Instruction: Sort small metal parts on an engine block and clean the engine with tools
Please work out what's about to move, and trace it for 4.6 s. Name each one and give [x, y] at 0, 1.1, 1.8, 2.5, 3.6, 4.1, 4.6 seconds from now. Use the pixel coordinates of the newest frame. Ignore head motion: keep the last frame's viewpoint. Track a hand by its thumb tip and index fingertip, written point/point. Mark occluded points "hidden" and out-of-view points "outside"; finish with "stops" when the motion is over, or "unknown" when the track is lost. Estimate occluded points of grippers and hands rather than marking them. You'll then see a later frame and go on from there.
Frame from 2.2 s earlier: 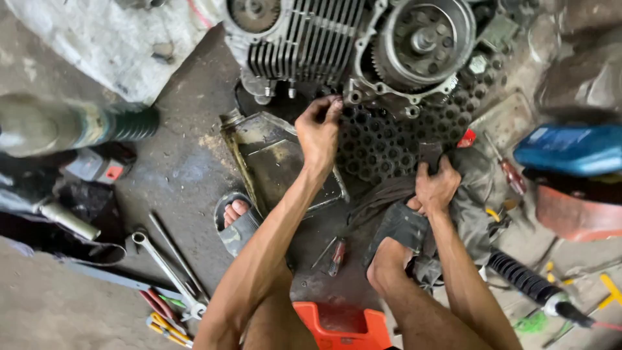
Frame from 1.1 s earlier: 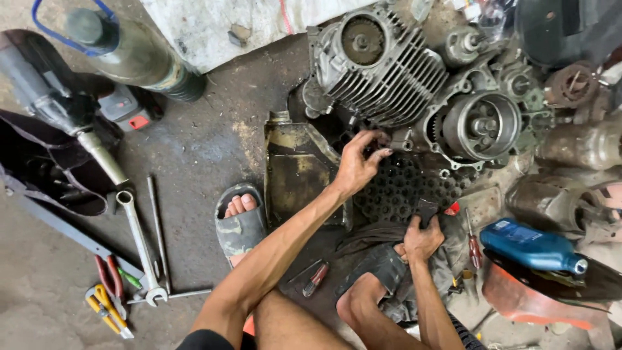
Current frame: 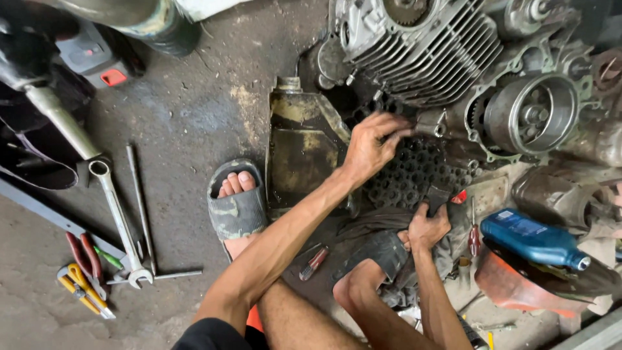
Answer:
dark flat cleaning brush: [435, 200] [435, 202] [361, 226] [323, 198] [425, 170] [328, 220] [340, 203]
cut-open oil jug tray: [307, 151] [307, 151] [307, 151] [314, 159] [324, 174] [319, 170] [316, 174]
left hand: [411, 130]/[411, 128] [410, 122]/[414, 124] [374, 120]/[373, 116] [282, 136]/[272, 126] [342, 150]/[336, 139] [299, 132]/[300, 128] [289, 134]/[289, 125]
right hand: [429, 202]/[432, 205] [429, 203]/[431, 205] [364, 238]/[366, 220] [318, 205]/[323, 198] [416, 187]/[425, 172] [321, 222]/[328, 221] [331, 216]/[335, 205]

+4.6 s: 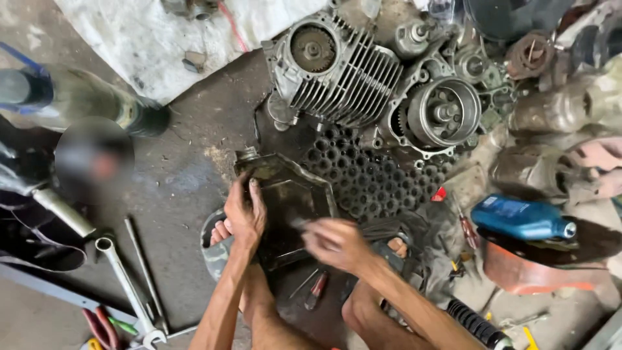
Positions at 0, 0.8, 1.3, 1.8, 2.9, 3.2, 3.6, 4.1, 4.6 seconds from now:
dark flat cleaning brush: [307, 228] [403, 199] [396, 198] [381, 178] [279, 251] [319, 228] [380, 194] [405, 184] [409, 197]
left hand: [251, 180]/[250, 172] [252, 182]/[250, 171] [251, 188]/[249, 178] [252, 183]/[253, 173] [239, 174]/[227, 170] [237, 175]/[225, 170] [239, 178]/[227, 173] [242, 174]/[232, 168] [243, 179]/[233, 172]
right hand: [302, 242]/[303, 231] [399, 196]/[399, 186] [391, 198]/[391, 189] [377, 191]/[377, 178] [266, 252]/[268, 249] [311, 234]/[314, 232] [374, 191]/[373, 182] [404, 189]/[403, 183] [404, 197]/[404, 193]

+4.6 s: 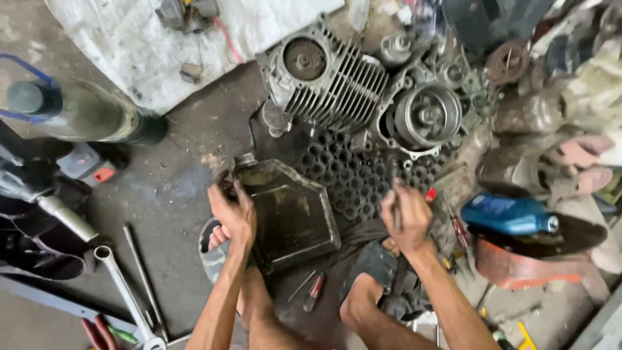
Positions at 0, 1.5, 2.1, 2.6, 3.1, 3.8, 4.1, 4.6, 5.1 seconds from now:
dark flat cleaning brush: [395, 192] [349, 237] [457, 202] [477, 168] [476, 163] [489, 158] [496, 155] [482, 173] [323, 245]
left hand: [235, 180]/[225, 174] [245, 177]/[232, 176] [243, 182]/[235, 180] [246, 180]/[237, 181] [248, 180]/[237, 180] [245, 181]/[235, 179] [248, 180]/[238, 178] [239, 182]/[233, 180] [232, 188]/[227, 185]
right hand: [390, 192]/[390, 188] [342, 239]/[335, 239] [464, 194]/[446, 198] [470, 160]/[466, 163] [469, 157]/[465, 163] [486, 144]/[480, 166] [489, 141]/[485, 161] [474, 159]/[461, 178] [317, 248]/[319, 243]

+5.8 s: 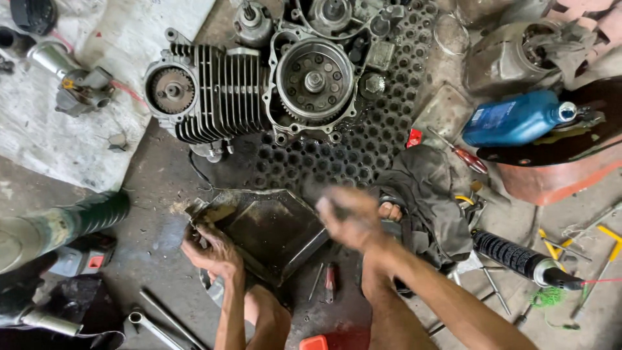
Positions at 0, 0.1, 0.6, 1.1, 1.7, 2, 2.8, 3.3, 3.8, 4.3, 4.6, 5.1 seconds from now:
dark flat cleaning brush: [330, 202] [366, 175] [366, 149] [367, 143] [368, 145] [374, 145] [388, 149] [418, 135] [310, 232] [308, 236] [410, 84] [391, 69]
cut-open oil jug tray: [264, 233] [268, 233] [270, 236] [267, 234] [268, 235] [268, 233] [268, 236] [270, 233] [279, 228] [279, 222] [288, 226] [288, 226]
left hand: [198, 227]/[190, 226] [197, 227]/[191, 227] [198, 227]/[195, 227] [197, 228]/[192, 227] [197, 228]/[193, 228] [198, 225]/[194, 225] [198, 233]/[189, 229] [200, 226]/[195, 226] [221, 210]/[217, 207] [227, 205]/[218, 203] [222, 213]/[214, 210] [210, 228]/[207, 218]
right hand: [314, 206]/[318, 202] [347, 165]/[348, 160] [355, 150]/[350, 142] [358, 145]/[362, 140] [356, 146]/[359, 144] [362, 142]/[361, 143] [365, 140]/[369, 135] [393, 124]/[395, 121] [319, 241]/[317, 237] [312, 246]/[307, 245] [398, 87]/[392, 74] [383, 78]/[397, 76]

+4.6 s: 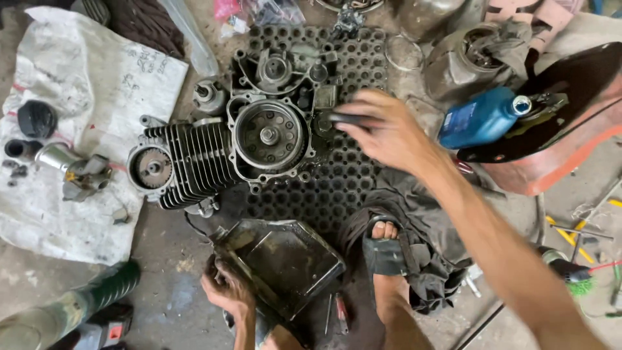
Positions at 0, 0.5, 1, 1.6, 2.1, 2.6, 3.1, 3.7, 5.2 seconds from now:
dark flat cleaning brush: [350, 120] [332, 108] [336, 112] [335, 94] [327, 89] [355, 139] [294, 300] [362, 101] [302, 22]
left hand: [219, 263]/[213, 261] [210, 279]/[207, 270] [207, 282]/[206, 271] [210, 274]/[209, 267] [207, 285]/[206, 277] [121, 122]/[105, 106] [159, 101]/[140, 89] [179, 102]/[157, 89] [164, 105]/[150, 93]
right hand: [339, 125]/[333, 113] [328, 118]/[339, 113] [323, 121]/[324, 108] [324, 108]/[330, 101] [322, 89]/[325, 92] [339, 133]/[344, 127] [299, 297]/[287, 293] [339, 111]/[337, 102] [298, 57]/[299, 47]

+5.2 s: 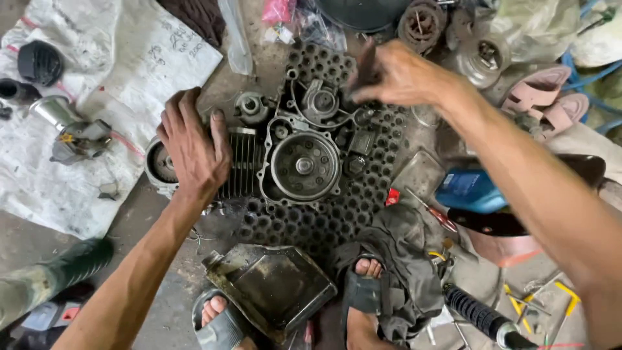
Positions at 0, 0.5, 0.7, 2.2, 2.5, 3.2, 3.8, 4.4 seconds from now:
dark flat cleaning brush: [363, 70] [364, 71] [366, 93] [450, 103] [322, 297] [300, 295] [369, 81] [362, 65]
left hand: [216, 112]/[199, 92] [216, 114]/[198, 93] [219, 113]/[200, 91] [244, 125]/[214, 98] unknown
right hand: [350, 99]/[352, 89] [351, 101]/[347, 86] [357, 113]/[355, 104] [417, 108]/[436, 99] [323, 300]/[313, 292] [291, 301]/[286, 295] [354, 97]/[352, 90] [355, 96]/[351, 86]

